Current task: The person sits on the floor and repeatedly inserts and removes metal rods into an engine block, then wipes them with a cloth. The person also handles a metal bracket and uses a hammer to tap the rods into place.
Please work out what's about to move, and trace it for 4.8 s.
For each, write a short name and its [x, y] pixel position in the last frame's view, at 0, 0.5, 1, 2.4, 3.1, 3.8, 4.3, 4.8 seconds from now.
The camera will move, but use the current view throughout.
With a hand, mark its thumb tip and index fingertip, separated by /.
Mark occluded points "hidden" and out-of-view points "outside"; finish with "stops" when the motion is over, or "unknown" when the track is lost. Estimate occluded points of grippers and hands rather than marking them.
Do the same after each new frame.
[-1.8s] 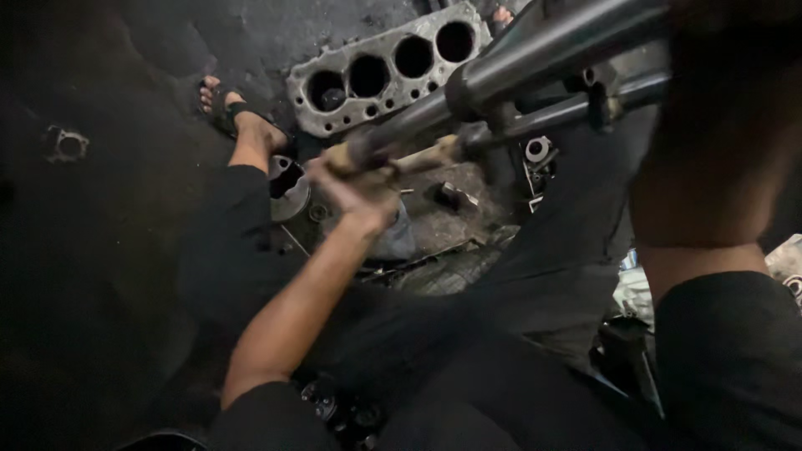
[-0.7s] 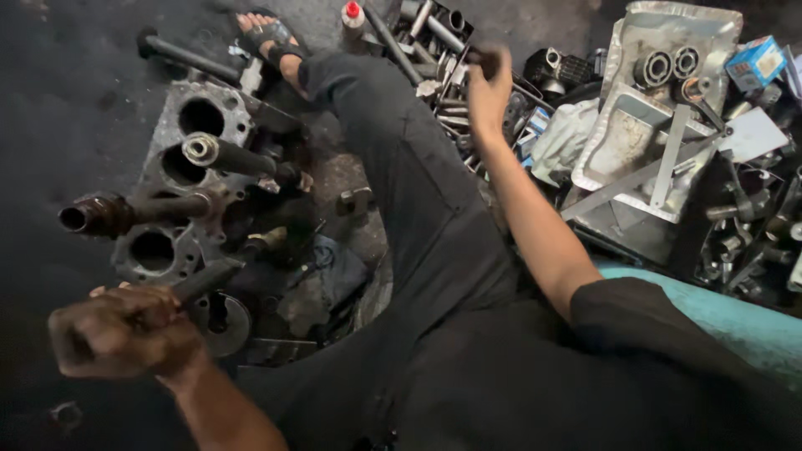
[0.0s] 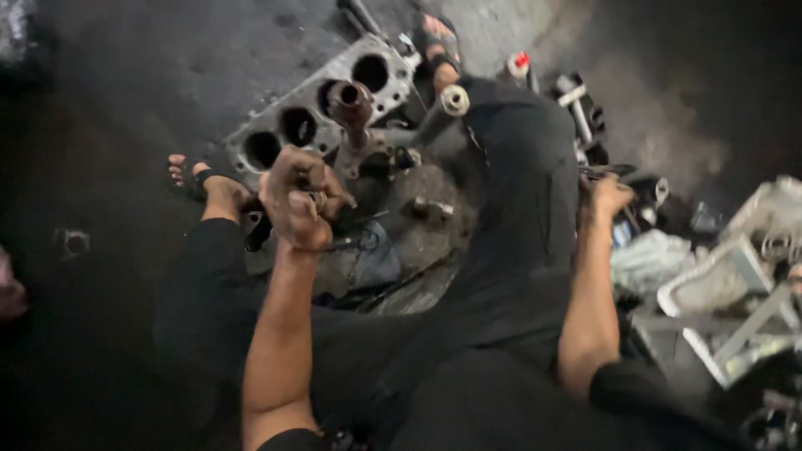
motorcycle front fork assembly: [357, 148] [328, 142] [344, 139] [357, 149] [360, 146] [360, 148] [362, 134] [362, 152]
triangular metal bracket plate: [614, 174] [508, 86] [421, 158] [408, 177] [451, 154] [397, 137] [409, 127] [409, 184]
left hand: [295, 199]/[322, 175] [273, 208]/[296, 111] [315, 185]/[328, 155] [312, 193]/[332, 170] [302, 220]/[344, 149] [376, 199]/[363, 161] [340, 195]/[352, 181] [336, 248]/[344, 225]
right hand: [617, 165]/[615, 167] [526, 126]/[508, 89] [434, 179]/[416, 158] [486, 21]/[463, 21] [461, 167]/[462, 133] [385, 104]/[366, 75] [509, 81]/[465, 85] [515, 142]/[481, 140]

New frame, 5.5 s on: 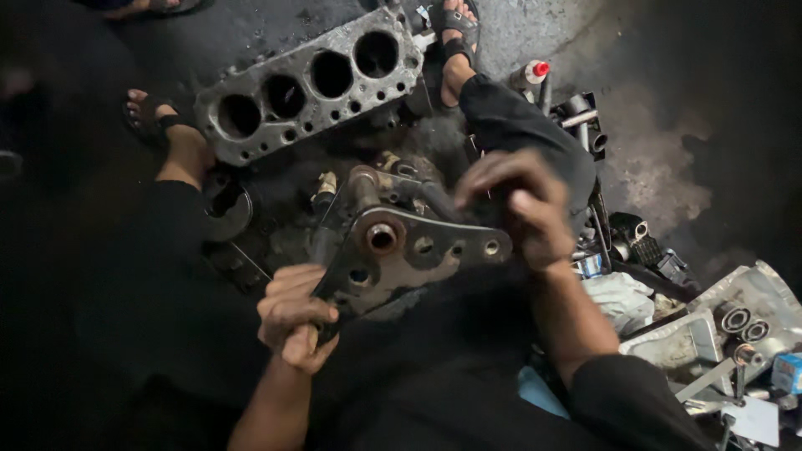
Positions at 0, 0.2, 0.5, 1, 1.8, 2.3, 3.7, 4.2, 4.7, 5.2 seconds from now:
motorcycle front fork assembly: [367, 190] [367, 188] [360, 189] [387, 218] [415, 203] [394, 182] [395, 156] [400, 151] [370, 105] [366, 125]
triangular metal bracket plate: [401, 261] [403, 250] [392, 249] [443, 274] [435, 207] [432, 228] [425, 192] [681, 147] hidden hidden
left hand: [309, 321]/[325, 303] [314, 311]/[329, 296] [313, 313]/[333, 295] [370, 324]/[382, 316] [401, 255]/[347, 161] [405, 207]/[386, 220] [344, 292]/[307, 244] [390, 194]/[356, 139] [344, 137]/[321, 97] [325, 168]/[305, 124]
right hand: [529, 210]/[494, 202] [585, 234]/[559, 206] [434, 189]/[447, 209] [477, 238]/[482, 243] [480, 169]/[484, 185] [477, 187]/[476, 190] [493, 144]/[492, 153] [696, 169]/[665, 155] [596, 198]/[591, 200] [539, 15]/[526, 14]

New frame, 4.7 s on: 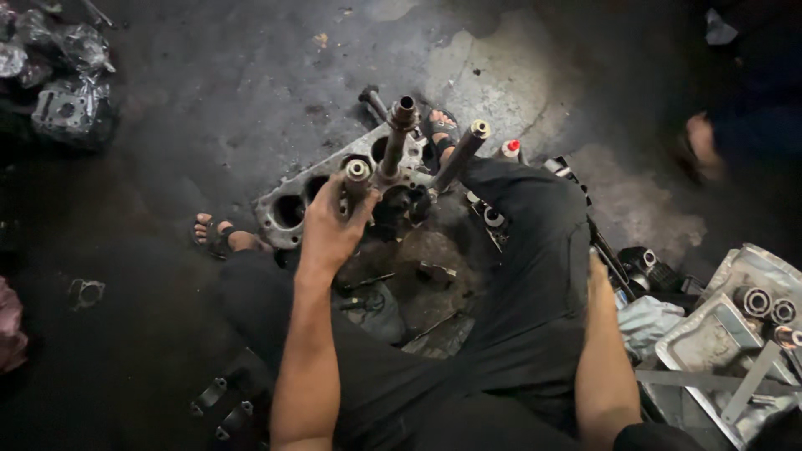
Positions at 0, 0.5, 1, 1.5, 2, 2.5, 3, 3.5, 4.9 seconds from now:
motorcycle front fork assembly: [388, 173] [387, 187] [381, 210] [389, 174] [392, 183] [390, 183] [395, 183] [402, 203] [405, 216]
left hand: [373, 197]/[355, 174] [362, 224]/[345, 194] [353, 254]/[348, 231] [359, 224]/[341, 205] [358, 235]/[342, 213] [367, 220]/[342, 196] [392, 196]/[358, 165] [396, 208]/[374, 171] [397, 236]/[372, 204]
right hand: [590, 236]/[587, 240] [491, 105]/[483, 107] [398, 184]/[390, 175] [413, 136]/[405, 143] [472, 113]/[441, 133] [489, 118]/[458, 129] [508, 134]/[460, 136] [496, 164]/[438, 115] [419, 304]/[410, 293]

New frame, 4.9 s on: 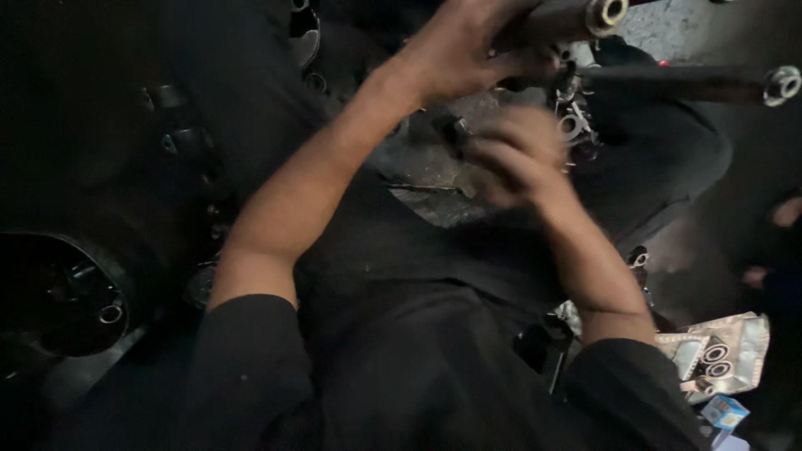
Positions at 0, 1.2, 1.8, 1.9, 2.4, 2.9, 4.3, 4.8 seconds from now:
motorcycle front fork assembly: [576, 50] [562, 44] [580, 43] [578, 39] outside [546, 29] [538, 47] [574, 26]
dark grey-blue cloth: hidden [467, 123] [479, 169] [471, 190] [624, 161] [628, 18] [610, 32] [607, 23]
left hand: [539, 71]/outside [547, 58]/[550, 3] [531, 53]/outside [535, 44]/outside [536, 43]/outside [506, 64]/[532, 25] [497, 79]/[533, 31] [508, 82]/[531, 37]
right hand: [482, 167]/[484, 148] [433, 165]/[412, 130] [502, 213]/[493, 187] [503, 202]/[496, 179] [640, 167]/[625, 153] [648, 8]/outside [607, 6]/outside [638, 35]/[655, 21]

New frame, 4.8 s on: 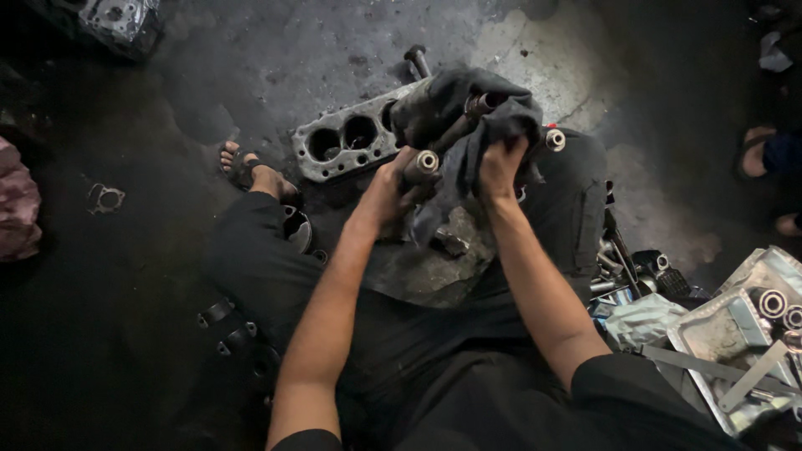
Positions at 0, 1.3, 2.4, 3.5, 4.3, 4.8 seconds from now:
motorcycle front fork assembly: [445, 144] [451, 138] [445, 130] [438, 119] stops
dark grey-blue cloth: [470, 132] [465, 125] [475, 106] [687, 83] [384, 245] [384, 245]
left hand: [429, 190]/[424, 161] [428, 189]/[429, 160] [426, 163]/[424, 141] [405, 127]/[408, 112] [388, 123]/[399, 119] [383, 114]/[389, 110]
right hand: [496, 126]/[500, 116] [515, 94]/[492, 104] [498, 101]/[493, 89] [641, 109]/[649, 65] [542, 118]/[529, 111] [487, 62]/[479, 59]

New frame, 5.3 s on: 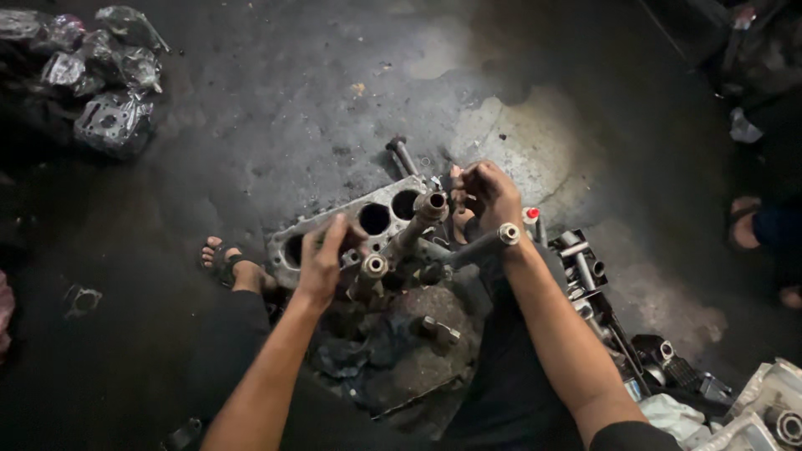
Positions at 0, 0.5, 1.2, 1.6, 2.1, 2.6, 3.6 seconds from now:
motorcycle front fork assembly: [407, 244] [407, 244] [410, 247] [410, 251] [403, 253] [393, 227] [397, 298]
left hand: [340, 218]/[361, 237] [329, 168]/[343, 188] [378, 292]/[382, 267] [381, 311]/[373, 299] [358, 326]/[354, 309] [370, 212]/[356, 224] [363, 325]/[351, 342]
right hand: [483, 169]/[470, 179] [511, 162]/[488, 166] [490, 209]/[494, 248] [489, 206]/[482, 248] [442, 239]/[469, 257] [466, 165]/[462, 207] [444, 306]/[474, 314]

